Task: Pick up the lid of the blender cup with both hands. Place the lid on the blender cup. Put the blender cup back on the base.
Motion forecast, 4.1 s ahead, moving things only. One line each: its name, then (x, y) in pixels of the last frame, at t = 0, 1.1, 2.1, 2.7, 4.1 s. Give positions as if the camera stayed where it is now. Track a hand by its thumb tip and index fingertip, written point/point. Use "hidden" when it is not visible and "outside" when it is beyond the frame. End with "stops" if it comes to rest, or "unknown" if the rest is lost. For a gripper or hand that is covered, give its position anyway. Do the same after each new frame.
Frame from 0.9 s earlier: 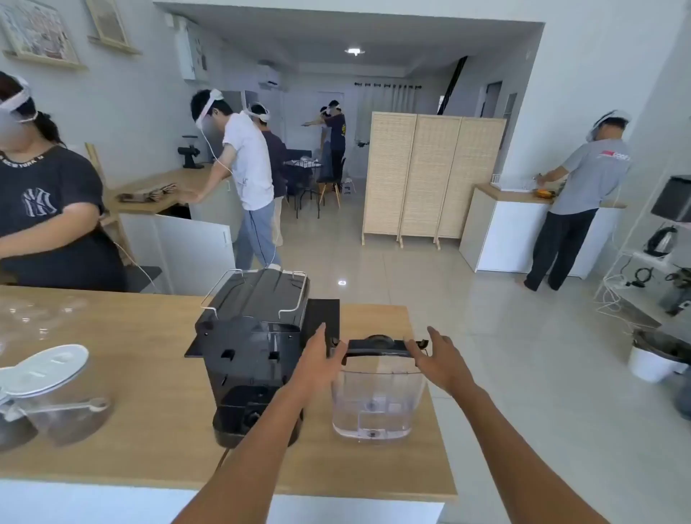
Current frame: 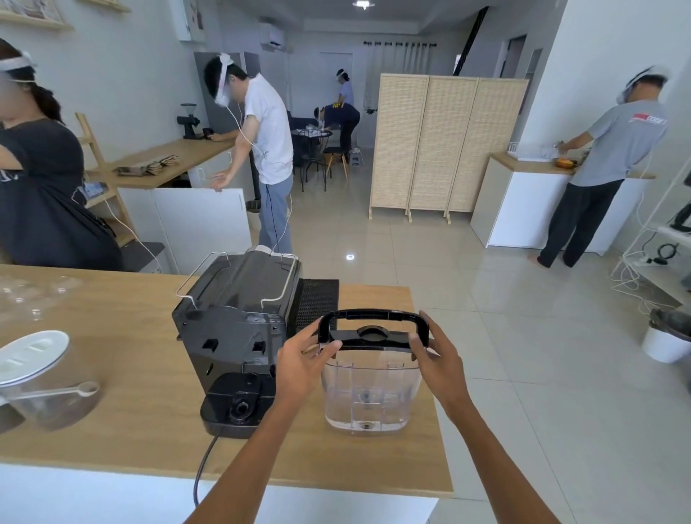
clear plastic tank with black lid: (370, 382) (371, 381) (366, 382) (265, 371) (206, 361)
left hand: (340, 344)/(327, 318) (323, 329)/(331, 311) (352, 377)/(323, 325) (231, 369)/(203, 315) (186, 360)/(152, 315)
right hand: (410, 332)/(417, 312) (421, 333)/(423, 311) (386, 384)/(416, 328) (294, 378)/(335, 309) (236, 364)/(284, 319)

